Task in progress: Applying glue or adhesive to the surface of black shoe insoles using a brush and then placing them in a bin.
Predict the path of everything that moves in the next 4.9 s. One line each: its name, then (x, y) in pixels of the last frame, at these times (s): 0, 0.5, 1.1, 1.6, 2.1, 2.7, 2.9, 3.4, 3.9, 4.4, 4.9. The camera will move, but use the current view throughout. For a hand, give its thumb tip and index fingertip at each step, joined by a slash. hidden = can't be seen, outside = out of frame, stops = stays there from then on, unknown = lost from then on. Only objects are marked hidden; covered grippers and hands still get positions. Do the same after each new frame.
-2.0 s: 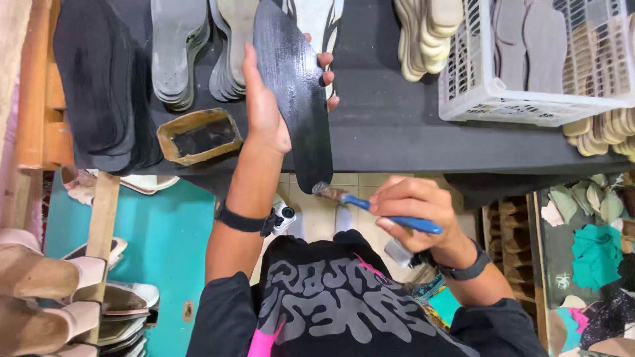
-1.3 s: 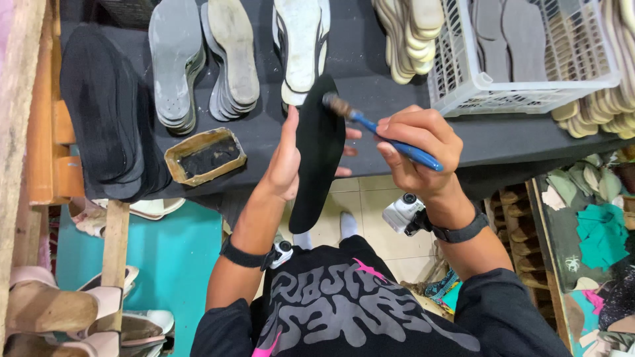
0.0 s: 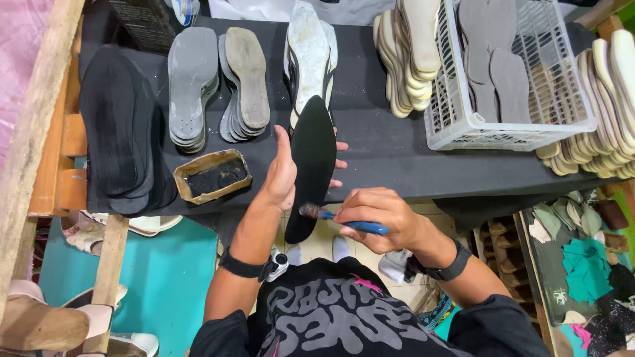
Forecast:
blue-handled glue brush: (344, 220) (381, 153) (360, 210) (383, 151) (389, 165) (390, 190) (428, 154) (415, 183) (460, 163) (451, 185) (437, 141)
black pointed insole: (312, 169) (324, 176) (309, 167) (326, 177) (329, 182) (344, 178) (356, 180) (370, 165) (381, 148) (375, 152) (386, 169)
left hand: (277, 127)/(333, 129) (299, 129)/(354, 139) (272, 122)/(333, 127) (307, 137)/(352, 144) (308, 139)/(352, 147) (314, 140)/(364, 150) (327, 140)/(372, 145) (342, 126)/(377, 126) (347, 114)/(385, 113) (338, 122)/(377, 115) (358, 133)/(387, 129)
right hand: (342, 227)/(342, 215) (376, 161)/(386, 149) (357, 219)/(358, 208) (374, 165)/(385, 155) (385, 173)/(394, 165) (392, 200)/(395, 189) (428, 160)/(438, 149) (417, 197)/(425, 184) (469, 173)/(474, 160) (456, 190)/(459, 179) (445, 144)/(453, 137)

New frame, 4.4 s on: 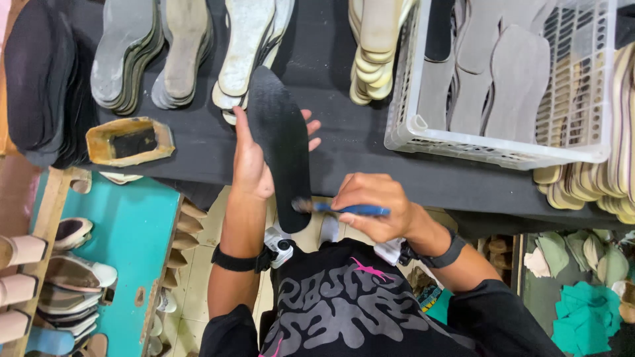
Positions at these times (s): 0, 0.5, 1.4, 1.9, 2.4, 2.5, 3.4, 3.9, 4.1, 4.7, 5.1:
blue-handled glue brush: (340, 208) (322, 152) (233, 167) (198, 169) (165, 127) (166, 135) (156, 138) stops
black pointed insole: (283, 149) (300, 168) (230, 154) (118, 156) (112, 171) (114, 171) (207, 166) (359, 170) (419, 186) (551, 104) outside
left hand: (232, 109)/(297, 106) (265, 124)/(312, 124) (149, 111)/(217, 109) outside/(37, 106) outside/(36, 127) outside/(41, 127) (126, 122)/(181, 117) (330, 112)/(391, 131) (417, 128)/(476, 157) outside outside
right hand: (337, 216)/(336, 205) (319, 160)/(320, 154) (208, 181)/(203, 170) (164, 181)/(160, 176) (142, 144)/(123, 133) (153, 153)/(125, 141) (218, 182)/(211, 168) (392, 196)/(400, 176) (463, 212)/(474, 192) outside outside

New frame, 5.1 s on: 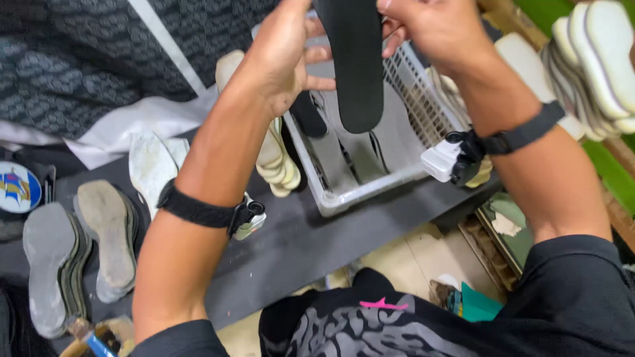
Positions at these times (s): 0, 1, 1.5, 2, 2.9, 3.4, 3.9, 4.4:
black pointed insole: (354, 45) (328, 98) (324, 101) (307, 87) (307, 87) (307, 87) hidden hidden
left hand: outside (319, 40)/(304, 51) (307, 32)/(301, 40) (221, 36)/(240, 31) outside/(149, 356) outside outside outside
right hand: (381, 6)/(377, 9) (348, 83)/(343, 81) (343, 81)/(339, 82) outside (306, 230)/(300, 225) (171, 315)/(169, 308) outside (71, 350)/(71, 341)

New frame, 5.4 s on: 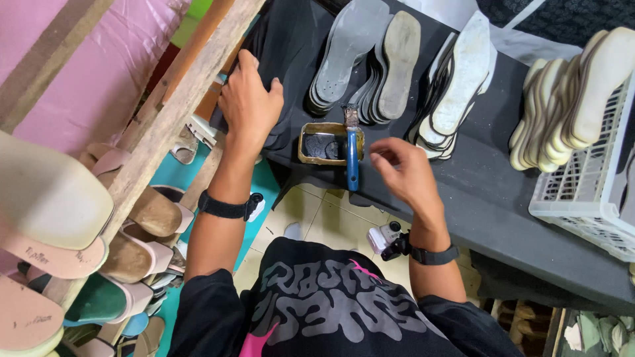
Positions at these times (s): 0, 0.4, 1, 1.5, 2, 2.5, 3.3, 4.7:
blue-handled glue brush: (352, 148) (350, 147) (355, 148) (386, 156) (356, 159) (357, 160) (368, 167) (448, 192)
black pointed insole: (281, 50) (282, 52) (303, 81) (279, 107) (260, 132) (253, 138) (260, 156) (400, 163)
left hand: (275, 81)/(252, 63) (289, 87)/(269, 86) (290, 130)/(281, 105) (281, 167)/(269, 98) (265, 146)/(256, 106) (263, 146)/(266, 112) (268, 154)/(269, 123) (351, 141)/(388, 149)
right hand: (375, 157)/(373, 147) (365, 182)/(340, 155) (359, 172)/(348, 154) (388, 166)/(386, 158) (351, 166)/(354, 158) (351, 167)/(352, 161) (364, 173)/(367, 169) (473, 200)/(472, 190)

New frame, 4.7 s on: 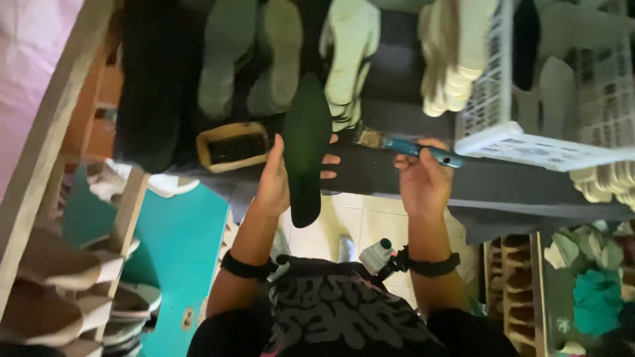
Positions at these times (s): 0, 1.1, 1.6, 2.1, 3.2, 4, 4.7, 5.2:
blue-handled glue brush: (408, 149) outside outside outside outside outside (603, 241) (604, 237)
black pointed insole: (307, 151) (556, 187) (571, 188) (515, 178) (561, 211) (538, 211) (516, 194) (510, 193)
left hand: (275, 133)/(322, 127) (571, 175)/(560, 150) (595, 180)/(567, 149) (506, 152)/(524, 165) (570, 192)/(572, 180) (542, 193)/(548, 178) (513, 160)/(538, 159) (514, 159)/(532, 157)
right hand: (428, 153)/(425, 143) outside outside outside outside outside (583, 254)/(612, 252) (583, 247)/(611, 245)

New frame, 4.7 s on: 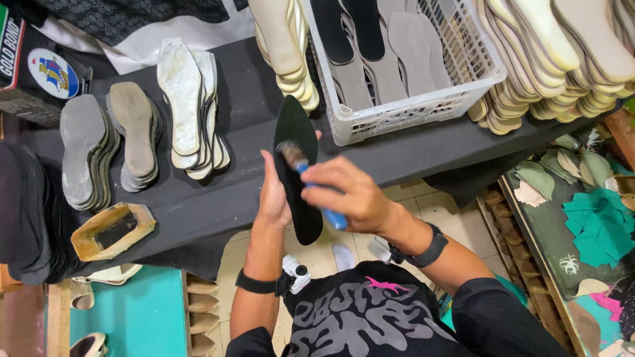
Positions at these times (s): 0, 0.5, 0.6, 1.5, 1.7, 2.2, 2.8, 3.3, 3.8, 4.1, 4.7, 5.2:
blue-handled glue brush: (312, 185) (308, 182) (306, 194) (301, 176) (283, 160) (301, 172) (294, 184) (310, 195) (307, 210) (329, 179) (327, 203) (339, 109)
black pointed insole: (299, 171) (299, 171) (292, 168) (273, 148) (271, 140) (265, 130) (268, 130) (267, 128) (267, 131) (271, 132) (275, 137) (293, 155)
left hand: (259, 149)/(306, 131) (269, 145)/(306, 132) (261, 141)/(298, 128) (234, 116)/(283, 107) (235, 111)/(287, 107) (223, 98)/(277, 90) (226, 97)/(281, 89) (226, 98)/(283, 92) (228, 101)/(280, 90) (231, 103)/(285, 92) (235, 108)/(288, 98) (260, 128)/(309, 123)
right hand: (316, 203)/(308, 194) (309, 198)/(303, 189) (309, 210)/(303, 200) (300, 186)/(296, 176) (287, 176)/(279, 165) (301, 183)/(297, 173) (294, 195)/(285, 186) (309, 204)/(304, 195) (318, 227)/(304, 216) (325, 187)/(325, 178) (325, 211)/(323, 202) (339, 120)/(336, 109)

